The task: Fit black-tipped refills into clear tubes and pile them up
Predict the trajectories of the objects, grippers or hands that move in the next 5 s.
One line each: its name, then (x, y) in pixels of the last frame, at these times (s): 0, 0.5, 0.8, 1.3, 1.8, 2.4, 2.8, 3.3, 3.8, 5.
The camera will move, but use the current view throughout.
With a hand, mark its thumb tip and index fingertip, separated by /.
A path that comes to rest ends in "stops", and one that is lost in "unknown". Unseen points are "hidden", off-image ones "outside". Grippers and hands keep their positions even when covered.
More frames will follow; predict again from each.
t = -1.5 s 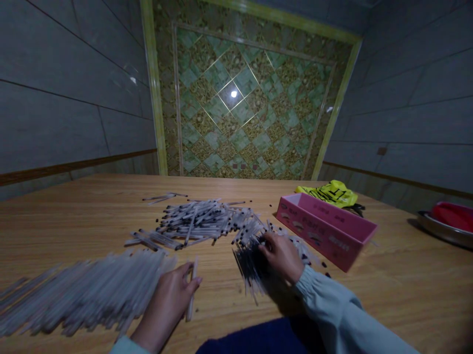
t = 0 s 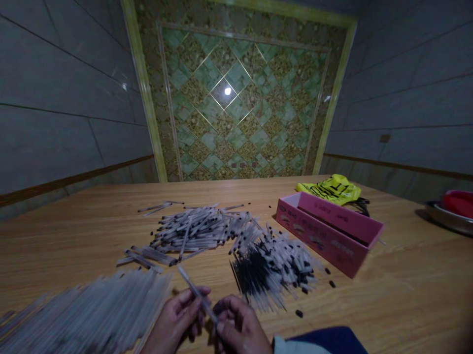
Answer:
clear pen tube: (198, 294) (214, 273) (211, 278) (206, 286) stops
left hand: (203, 298)/(208, 293) (221, 270)/(221, 273) unknown

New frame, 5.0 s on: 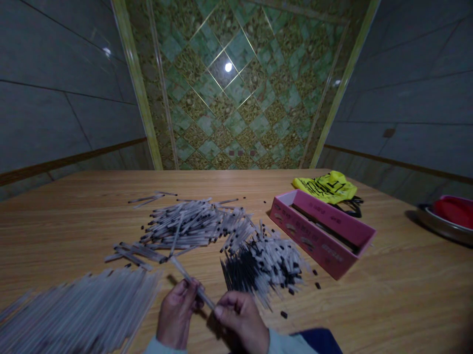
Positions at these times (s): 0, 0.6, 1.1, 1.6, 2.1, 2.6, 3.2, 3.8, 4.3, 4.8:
clear pen tube: (194, 284) (192, 281) (202, 294) (192, 289) (200, 281) (197, 286) (198, 286) (201, 289) (200, 286) (204, 297)
left hand: (197, 281)/(197, 282) (195, 278)/(193, 271) (204, 280)/(205, 278) (195, 289)/(199, 284) (209, 285)/(210, 278) (207, 284)/(206, 283) (208, 288)/(207, 286) (207, 290)/(208, 290) (209, 289)/(210, 288) (207, 295)/(209, 296)
right hand: (218, 308)/(219, 317) (260, 286)/(258, 292) (266, 242)/(264, 241) (221, 291)/(217, 296) (223, 284)/(219, 305) (216, 298)/(218, 308) (219, 298)/(217, 326) (218, 301)/(217, 328) (213, 306)/(216, 322) (221, 304)/(217, 342)

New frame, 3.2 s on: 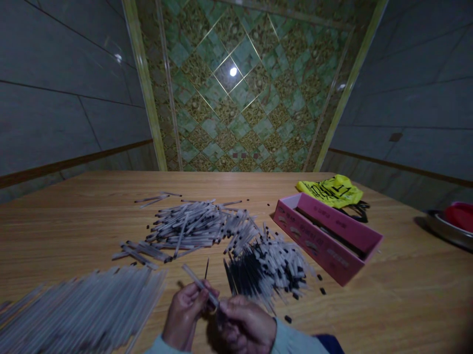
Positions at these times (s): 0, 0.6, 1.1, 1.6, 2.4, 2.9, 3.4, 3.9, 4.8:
clear pen tube: (202, 286) (205, 290) (204, 287) (208, 297) (191, 309) (166, 303) hidden hidden hidden
thin black refill: (206, 272) (206, 272) (206, 272) (206, 272) (206, 272) (206, 272) (206, 272) (206, 272) (210, 287)
left hand: (212, 289)/(211, 287) (211, 291)/(212, 291) (212, 290)/(214, 289) (211, 295)/(213, 297) (193, 278)/(201, 291) (167, 274)/(169, 298) (149, 270)/(140, 259) (140, 278)/(136, 265) (217, 300)/(222, 283)
right hand: (223, 299)/(221, 328) (222, 303)/(220, 330) (217, 307)/(220, 324) (225, 306)/(221, 344) (212, 333)/outside (220, 319)/(227, 324) (274, 254)/(275, 252) (194, 344)/(194, 307) (250, 229)/(251, 225)

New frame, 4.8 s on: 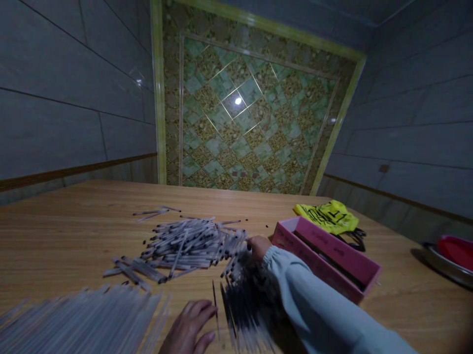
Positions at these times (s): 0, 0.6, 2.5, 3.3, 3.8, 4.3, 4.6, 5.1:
bunch of capped clear pens: (239, 260) (235, 257) (228, 261) (208, 283) hidden hidden hidden hidden
clear pen tube: hidden hidden hidden hidden (208, 308) (178, 329) (173, 338) (187, 330)
left hand: (210, 332)/(218, 311) (221, 351)/(229, 312) (227, 352)/(240, 325) outside/(236, 324) (201, 307)/(210, 293) (182, 298)/(181, 328) (173, 298)/(171, 324) (202, 313)/(203, 305)
right hand: (248, 251)/(249, 247) (245, 252)/(246, 246) (234, 258)/(235, 253) (221, 275)/(220, 275) (221, 325)/(212, 339) outside outside (275, 280)/(275, 282)

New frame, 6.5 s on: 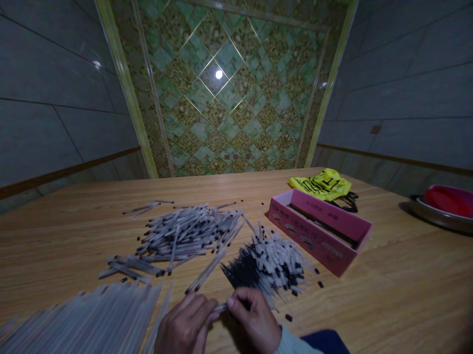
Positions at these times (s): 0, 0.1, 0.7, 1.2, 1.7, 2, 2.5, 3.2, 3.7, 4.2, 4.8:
clear pen tube: (214, 311) (214, 311) (214, 312) (214, 312) (215, 312) (214, 314) (213, 311) (213, 314) (208, 304) (204, 303) (147, 286)
left hand: (216, 314)/(220, 316) (215, 315)/(220, 317) (214, 316)/(217, 320) (213, 314)/(219, 317) (212, 313)/(217, 318) (211, 312)/(216, 318) (210, 312)/(215, 318) (212, 315)/(215, 320) (213, 316)/(225, 312) (209, 304)/(209, 288) (161, 293)/(164, 291)
right hand: (227, 298)/(234, 318) (225, 304)/(231, 316) (222, 311)/(227, 311) (222, 312)/(226, 314) (226, 314)/(227, 312) (224, 304)/(228, 317) (227, 309)/(229, 311) (223, 310)/(225, 309) (221, 322)/(219, 333) (220, 330)/(216, 331) (220, 337)/(228, 345)

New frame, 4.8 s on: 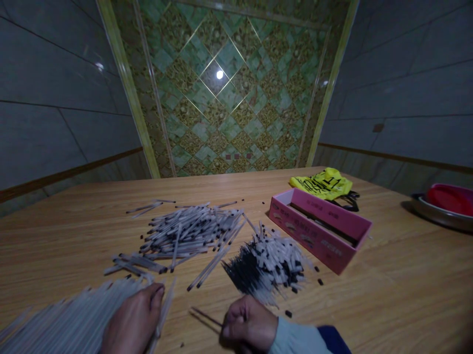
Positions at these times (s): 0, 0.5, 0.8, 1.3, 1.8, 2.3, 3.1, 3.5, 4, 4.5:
capped clear pen: (205, 269) (205, 269) (205, 269) (211, 269) (203, 278) (205, 278) (212, 294) (203, 299) (211, 306) (211, 314)
left hand: (164, 289)/(166, 288) (161, 295)/(168, 285) (191, 292)/(196, 284) (197, 297)/(207, 286) (187, 295)/(191, 274) (192, 289)/(195, 283) (213, 305)/(223, 293) (204, 307)/(220, 294) (211, 308)/(222, 312) (215, 310)/(219, 327)
right hand: (222, 332)/(229, 340) (249, 296)/(250, 287) (250, 287)/(251, 284) (273, 246)/(273, 236) (240, 281)/(238, 268) (240, 277)/(244, 259) (236, 282)/(240, 290) (234, 288)/(234, 302) (232, 297)/(230, 304) (236, 314)/(228, 310)

